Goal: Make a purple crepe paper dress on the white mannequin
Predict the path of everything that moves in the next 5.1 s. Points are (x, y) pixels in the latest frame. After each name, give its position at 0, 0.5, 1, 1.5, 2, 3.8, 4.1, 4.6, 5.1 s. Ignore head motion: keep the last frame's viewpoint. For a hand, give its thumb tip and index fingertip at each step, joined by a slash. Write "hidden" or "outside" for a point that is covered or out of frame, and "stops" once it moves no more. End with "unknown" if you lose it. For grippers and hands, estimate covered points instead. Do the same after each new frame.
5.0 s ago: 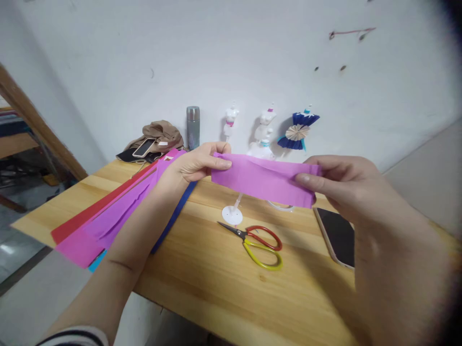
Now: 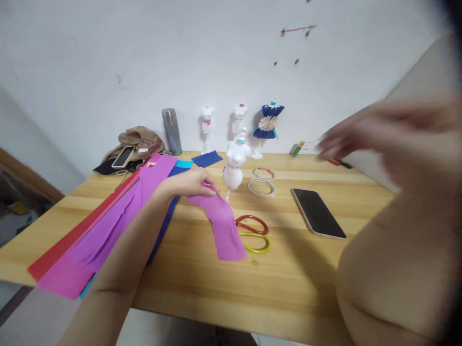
purple crepe paper strip: (220, 217) (233, 192) (239, 169) (238, 166) (233, 176) (251, 151) (265, 124) (262, 138) (251, 133)
left hand: (214, 195)/(214, 197) (216, 170)/(207, 177) (200, 161)/(189, 158) (184, 155)/(175, 149) (179, 156)/(184, 167) unknown

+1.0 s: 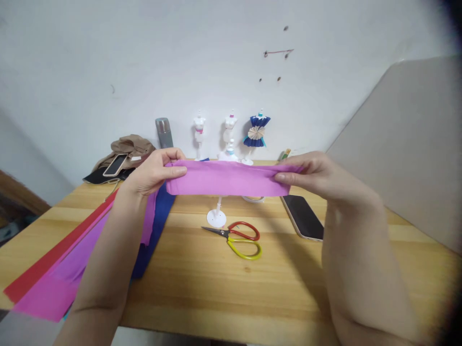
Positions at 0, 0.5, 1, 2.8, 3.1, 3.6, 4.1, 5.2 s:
purple crepe paper strip: (228, 179) (227, 176) (223, 185) (238, 162) (247, 140) (246, 152) (237, 146) (224, 151)
left hand: (191, 172)/(180, 168) (176, 165)/(167, 159) (171, 168)/(176, 177) unknown
right hand: (271, 179)/(272, 187) (282, 172)/(279, 165) (274, 172)/(278, 178) (320, 175)/(323, 171) (314, 158)/(329, 137) (315, 135)/(318, 135) (299, 139)/(304, 141) (283, 148)/(300, 148)

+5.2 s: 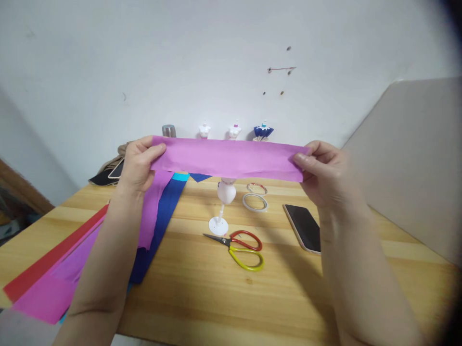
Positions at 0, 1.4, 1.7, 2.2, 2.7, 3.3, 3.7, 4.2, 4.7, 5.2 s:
purple crepe paper strip: (230, 159) (238, 198) (242, 201) (240, 210) (225, 206) (237, 199) (236, 206) (227, 213) (257, 243) (236, 207)
left hand: (169, 146)/(167, 142) (235, 188)/(233, 192) (238, 189)/(233, 188) (234, 192)/(229, 171) (218, 170)/(212, 178) (212, 180)/(213, 174) (212, 176)/(209, 176) (218, 205)/(205, 221) (237, 190)/(234, 212) (232, 205)/(219, 203)
right hand: (287, 158)/(304, 159) (248, 194)/(249, 196) (247, 181)/(251, 187) (240, 190)/(250, 199) (231, 201)/(239, 202) (245, 191)/(256, 196) (250, 187)/(255, 191) (228, 222)/(222, 214) (251, 213)/(239, 219) (249, 194)/(247, 190)

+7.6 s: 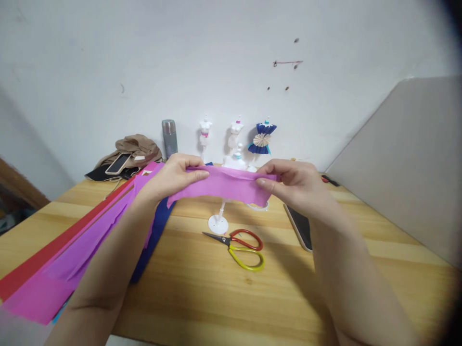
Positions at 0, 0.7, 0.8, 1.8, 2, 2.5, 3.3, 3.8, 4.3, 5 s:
purple crepe paper strip: (227, 185) (231, 180) (231, 179) (226, 178) (225, 176) (227, 177) (228, 182) (229, 177) (233, 178) (232, 173)
left hand: (208, 174)/(202, 180) (220, 168)/(213, 172) (220, 167)/(214, 170) (214, 167)/(212, 171) (213, 166)/(209, 170) (211, 165)/(207, 169) (212, 179)/(207, 179) (213, 169)/(210, 171) (219, 168)/(213, 173) (223, 166)/(216, 167)
right hand: (254, 180)/(257, 185) (249, 172)/(263, 176) (248, 172)/(262, 176) (238, 170)/(250, 175) (241, 169)/(253, 174) (248, 166)/(256, 169) (254, 168)/(258, 171) (250, 172)/(254, 172) (249, 167)/(255, 172) (245, 163)/(249, 168)

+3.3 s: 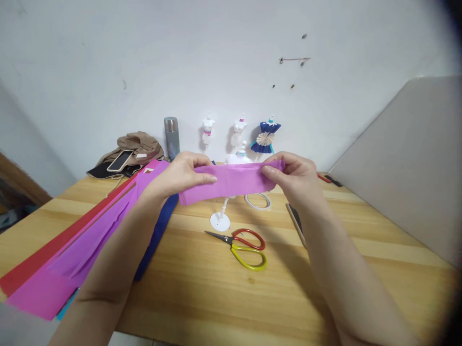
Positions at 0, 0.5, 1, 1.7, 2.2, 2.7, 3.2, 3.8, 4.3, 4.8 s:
purple crepe paper strip: (232, 181) (234, 176) (237, 177) (237, 172) (236, 157) stops
white mannequin with teal collar: (238, 161) (238, 161) (238, 161) (240, 161) (236, 150) stops
left hand: (216, 178)/(212, 178) (217, 168)/(214, 170) (224, 167)/(217, 172) (228, 164)/(220, 166) (230, 147)/(222, 150) (229, 147)/(220, 151) (226, 145)/(215, 149) (224, 148)/(215, 150) (227, 150)/(210, 150) (228, 152)/(212, 151)
right hand: (259, 167)/(264, 170) (256, 171)/(260, 171) (254, 166)/(260, 171) (250, 162)/(254, 167) (245, 149)/(250, 152) (247, 149)/(252, 153) (248, 147)/(254, 151) (240, 152)/(247, 153) (246, 147)/(251, 149) (246, 147)/(251, 149)

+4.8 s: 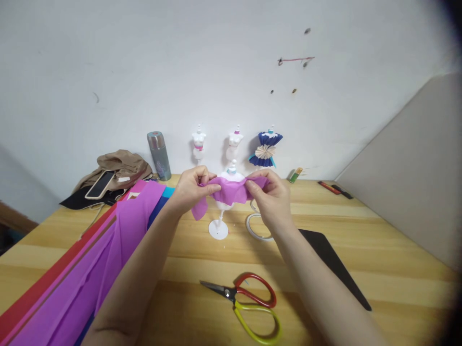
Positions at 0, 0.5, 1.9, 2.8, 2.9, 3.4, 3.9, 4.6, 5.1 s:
white mannequin with teal collar: (227, 195) (231, 200) (231, 200) (230, 199) (230, 199) (231, 199) (233, 197) (236, 193) (237, 189)
left hand: (222, 187)/(201, 186) (225, 189)/(202, 187) (225, 189)/(202, 187) (223, 188)/(202, 187) (222, 189)/(202, 188) (223, 189)/(203, 190) (223, 189)/(206, 190) (226, 192)/(208, 192) (219, 182)/(222, 181)
right hand: (244, 180)/(250, 180) (244, 182)/(249, 184) (237, 194)/(244, 182) (239, 190)/(243, 179) (239, 191)/(243, 180) (241, 192)/(244, 181) (238, 194)/(241, 179) (241, 192)/(244, 190) (263, 180)/(262, 178)

